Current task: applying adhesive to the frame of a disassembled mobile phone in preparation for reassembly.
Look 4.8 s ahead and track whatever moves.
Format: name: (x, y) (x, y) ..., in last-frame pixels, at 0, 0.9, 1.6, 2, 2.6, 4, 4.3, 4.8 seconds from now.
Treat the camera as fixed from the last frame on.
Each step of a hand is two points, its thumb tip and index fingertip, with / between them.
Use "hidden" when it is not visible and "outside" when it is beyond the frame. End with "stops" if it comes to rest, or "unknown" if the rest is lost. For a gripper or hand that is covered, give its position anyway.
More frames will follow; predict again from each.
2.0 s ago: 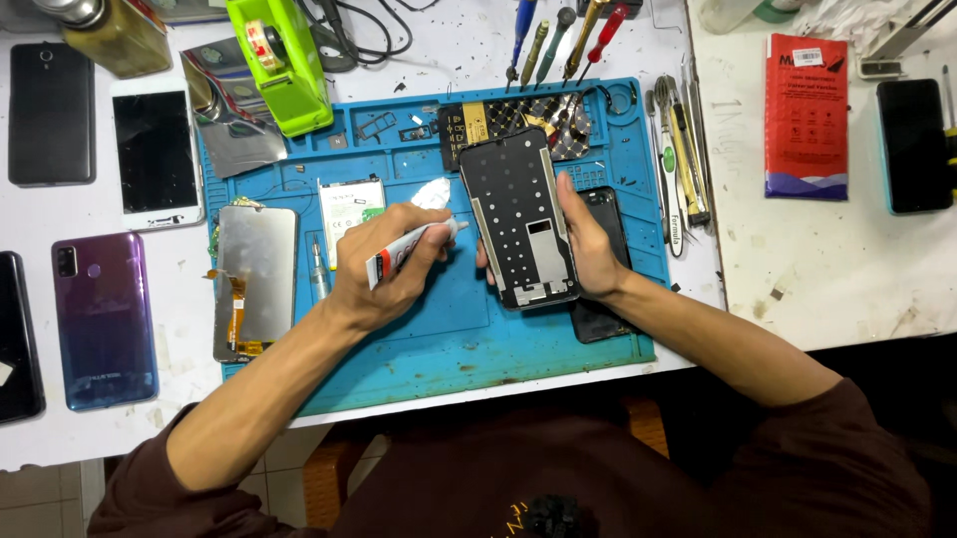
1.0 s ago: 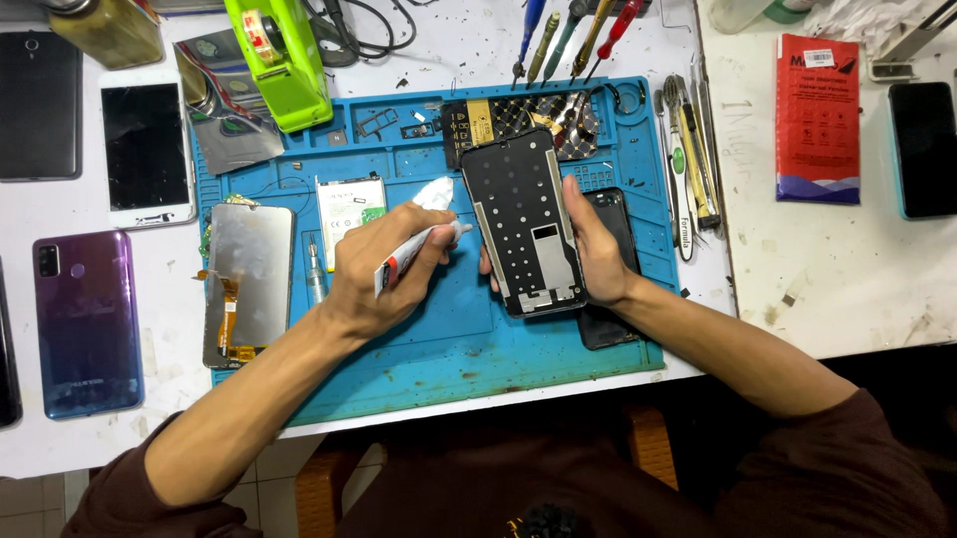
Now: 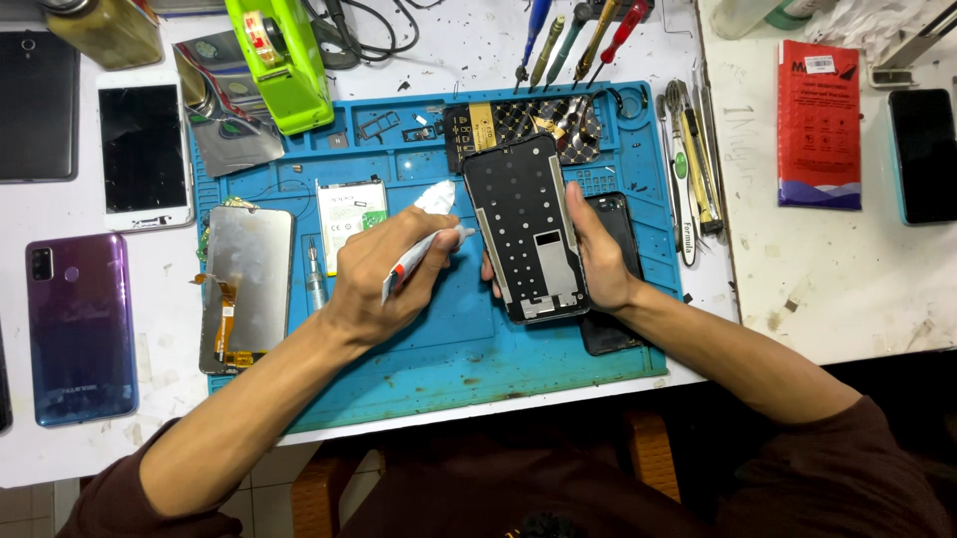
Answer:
left hand: (450, 231)/(459, 232) (450, 232)/(457, 234) (448, 231)/(456, 231) (446, 228)/(454, 228) (447, 228)/(455, 227) (434, 221)/(444, 220) stops

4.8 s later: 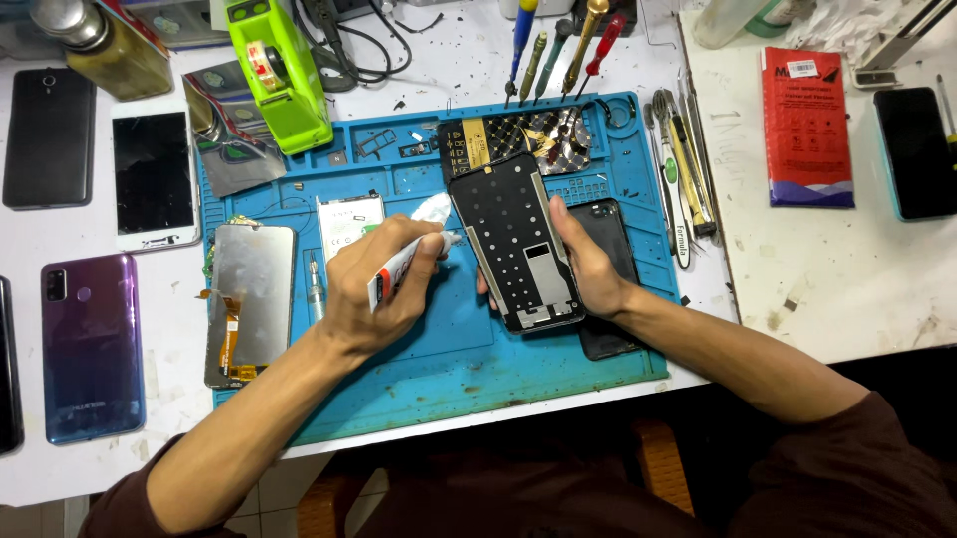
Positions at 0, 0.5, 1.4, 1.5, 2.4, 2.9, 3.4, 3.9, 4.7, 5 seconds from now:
white and red glue tube: (404, 262) (401, 257) (410, 268) (412, 268) (419, 271) (424, 274) (426, 277) (422, 273) (430, 282) (429, 283)
left hand: (432, 235)/(440, 234) (427, 231)/(437, 230) (439, 240)/(446, 247) (442, 243)/(448, 249) (450, 246)/(456, 252) (456, 250)/(460, 255) (461, 253)/(465, 259) (458, 253)/(461, 256) (463, 261)/(470, 265) (465, 262)/(471, 267)
right hand: (560, 202)/(475, 242) (558, 204)/(475, 242) (563, 206)/(480, 242) (561, 206)/(479, 243) (563, 205)/(477, 240) (562, 202)/(479, 236) (566, 203)/(485, 239) (567, 204)/(485, 235) (569, 198)/(501, 214) (568, 195)/(505, 206)

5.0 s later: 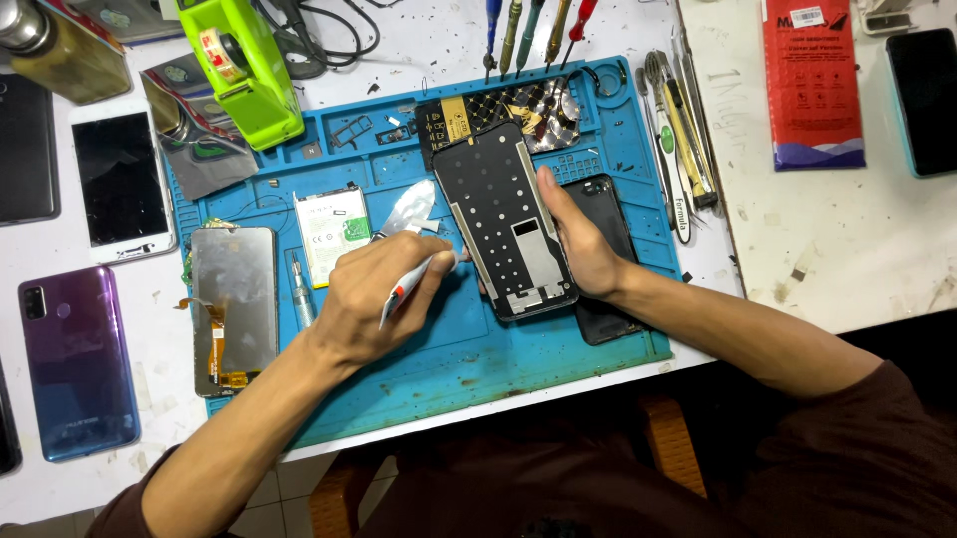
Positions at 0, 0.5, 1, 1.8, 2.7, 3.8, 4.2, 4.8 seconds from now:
white and red glue tube: (411, 278) (419, 287) (417, 286) (424, 288) (428, 294) (432, 300) stops
left hand: (448, 253)/(455, 257) (456, 259)/(461, 266) (458, 261)/(463, 265) (465, 264)/(469, 269) (464, 268)/(469, 275) (469, 276)/(476, 280) stops
right hand: (555, 172)/(490, 188) (547, 169)/(483, 183) (552, 170)/(491, 178) (547, 171)/(470, 200) (551, 164)/(473, 192) (550, 173)/(477, 184) (552, 168)/(480, 178) (556, 162)/(484, 172)

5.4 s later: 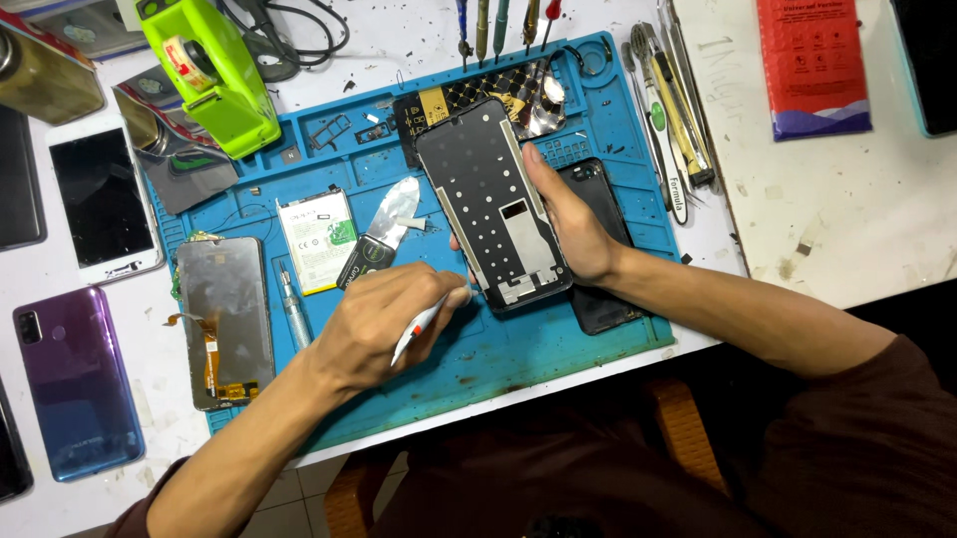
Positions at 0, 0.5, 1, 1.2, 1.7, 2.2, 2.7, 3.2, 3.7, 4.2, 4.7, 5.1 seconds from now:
white and red glue tube: (423, 317) (429, 326) (427, 325) (430, 331) (432, 333) (441, 341) (443, 338) (445, 340) (443, 335) (438, 332) (440, 333) (429, 328)
left hand: (459, 292)/(467, 297) (462, 294)/(470, 297) (463, 295)/(470, 299) (469, 300)/(477, 303) (469, 305)/(477, 309) (476, 310)/(483, 315) (482, 308)/(488, 311) (482, 309)/(487, 313) (480, 306)/(485, 309) (471, 303)/(476, 310) (473, 305)/(479, 311) (461, 297)/(467, 304)

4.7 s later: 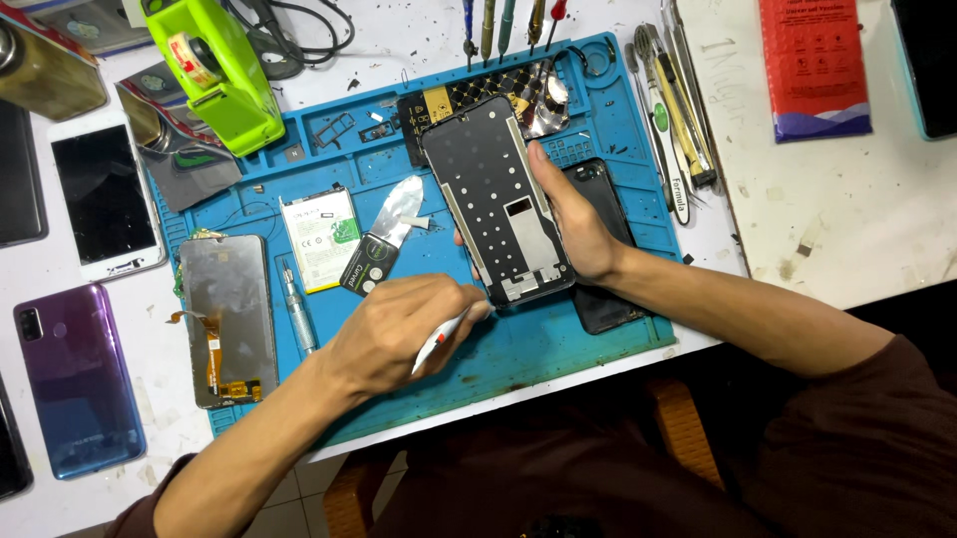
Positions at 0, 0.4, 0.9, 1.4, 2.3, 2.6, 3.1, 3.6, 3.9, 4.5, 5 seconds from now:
black perforated phone frame: (499, 203) (499, 203) (498, 204) (500, 205) (501, 165) (477, 159) (489, 154) stops
white and red glue tube: (444, 330) (434, 326) (428, 315) (429, 315) (376, 258) (315, 234) (340, 254) (359, 256) stops
left hand: (478, 303)/(483, 309) (466, 295)/(471, 302) (464, 287)/(469, 294) (461, 285)/(465, 291) (406, 252)/(437, 271) (346, 216)/(384, 227) (379, 225)/(390, 230) (393, 227)/(406, 234) stops
right hand: (527, 152)/(452, 180) (529, 151)/(451, 181) (534, 158)/(460, 174) (533, 156)/(459, 175) (537, 149)/(497, 122) (487, 202)/(483, 147) (473, 208)/(489, 190) stops

